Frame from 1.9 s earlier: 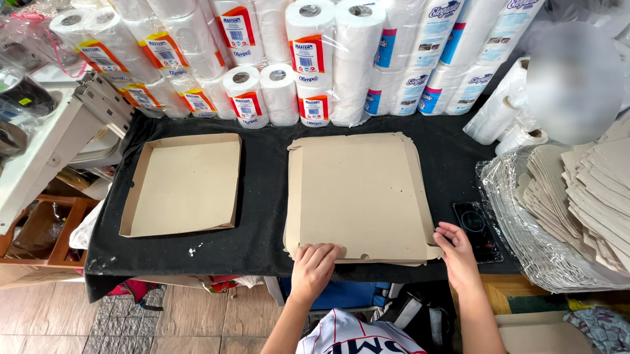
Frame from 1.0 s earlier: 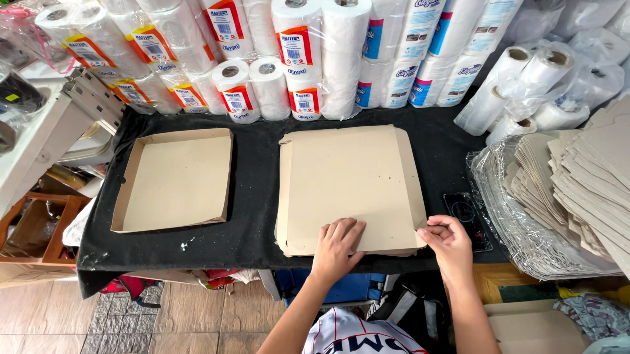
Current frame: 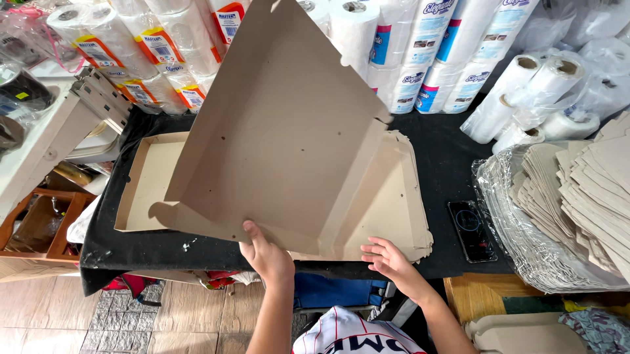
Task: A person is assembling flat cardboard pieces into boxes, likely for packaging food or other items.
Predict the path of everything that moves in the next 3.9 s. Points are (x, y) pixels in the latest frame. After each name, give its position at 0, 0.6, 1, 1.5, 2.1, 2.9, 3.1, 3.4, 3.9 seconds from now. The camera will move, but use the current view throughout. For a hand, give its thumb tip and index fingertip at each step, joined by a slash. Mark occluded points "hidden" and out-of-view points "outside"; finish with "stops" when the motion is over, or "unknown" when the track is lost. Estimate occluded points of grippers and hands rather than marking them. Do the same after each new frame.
brown cardboard pizza box blank: (281, 138) (334, 185) (338, 199) (341, 199) (340, 194) stops
left hand: (245, 225)/(242, 212) (306, 243)/(297, 233) (353, 259)/(361, 277) (383, 276)/(391, 266) (390, 254)/(383, 256) stops
right hand: (378, 261)/(368, 240) (394, 240)/(392, 225) (408, 228)/(416, 214) (423, 250)/(405, 244) (396, 255)/(399, 257) (395, 255)/(396, 246) (395, 256)/(396, 248) (403, 254)/(404, 246) (393, 256)/(394, 246)

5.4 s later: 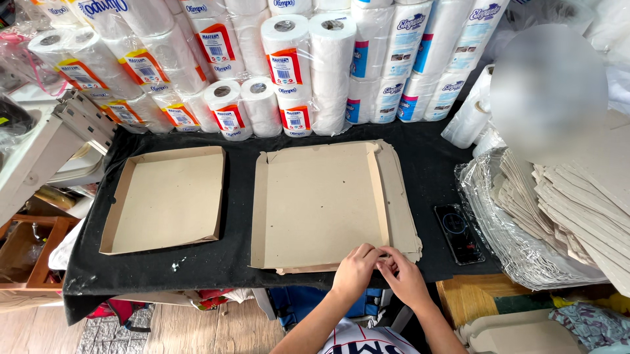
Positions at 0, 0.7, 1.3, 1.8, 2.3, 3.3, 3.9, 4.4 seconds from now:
brown cardboard pizza box blank: (319, 205) (319, 205) (318, 206) (332, 207) (337, 207) stops
left hand: (372, 262)/(380, 255) (372, 252)/(375, 258) (373, 256)/(377, 258) (385, 266)/(393, 262) (393, 266)/(397, 264) stops
right hand: (378, 264)/(379, 251) (377, 263)/(374, 260) (376, 263)/(375, 264) (391, 268)/(390, 266) (395, 272)/(394, 268) (404, 262)/(410, 257) (406, 261)/(413, 238) (410, 260)/(409, 248)

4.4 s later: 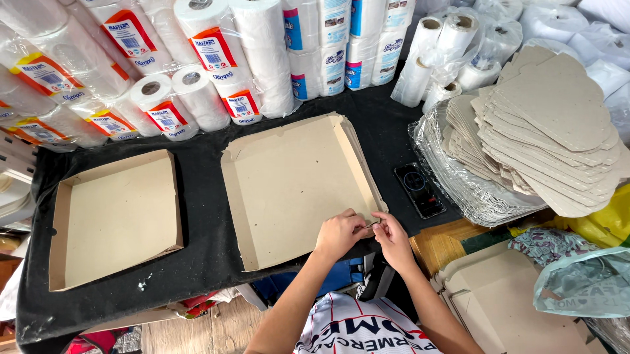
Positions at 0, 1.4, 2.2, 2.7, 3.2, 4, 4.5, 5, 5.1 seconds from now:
brown cardboard pizza box blank: (297, 189) (299, 191) (297, 186) (296, 186) (295, 186) (296, 186) (302, 186) (317, 190) (320, 189)
left hand: (364, 232)/(363, 228) (338, 267)/(338, 258) (344, 242)/(343, 244) (347, 243)/(344, 244) (348, 242)/(345, 243) (338, 246)/(337, 242) (315, 246)/(314, 242) (342, 279)/(339, 260) (339, 288)/(338, 266)
right hand: (376, 226)/(373, 214) (366, 226)/(358, 218) (356, 245)/(365, 237) (353, 243)/(359, 242) (354, 241)/(358, 234) (357, 236)/(361, 234) (366, 230)/(363, 219) (375, 228)/(373, 222) (382, 223)/(380, 217)

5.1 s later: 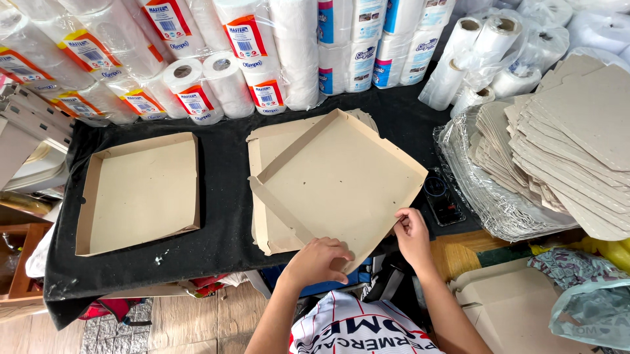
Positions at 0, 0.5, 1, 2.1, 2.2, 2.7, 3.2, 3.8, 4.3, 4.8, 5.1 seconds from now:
brown cardboard pizza box blank: (339, 184) (328, 183) (317, 178) (311, 176) (311, 177) (310, 176) (309, 177) (321, 170) stops
left hand: (349, 283)/(350, 262) (341, 267)/(347, 264) (362, 245)/(361, 241) (353, 237)/(355, 236) (354, 236)/(355, 236) (356, 235)/(356, 234) (342, 238)/(342, 232) (299, 240)/(298, 239) (333, 248)/(335, 249) (330, 256)/(334, 247) (340, 245)/(339, 246)
right hand: (398, 224)/(397, 217) (392, 217)/(390, 202) (362, 253)/(365, 237) (362, 234)/(364, 220) (362, 234)/(364, 220) (362, 233)/(365, 222) (366, 228)/(367, 228) (390, 208)/(391, 194) (340, 252)/(339, 240) (349, 252)/(363, 235) (345, 254)/(351, 243)

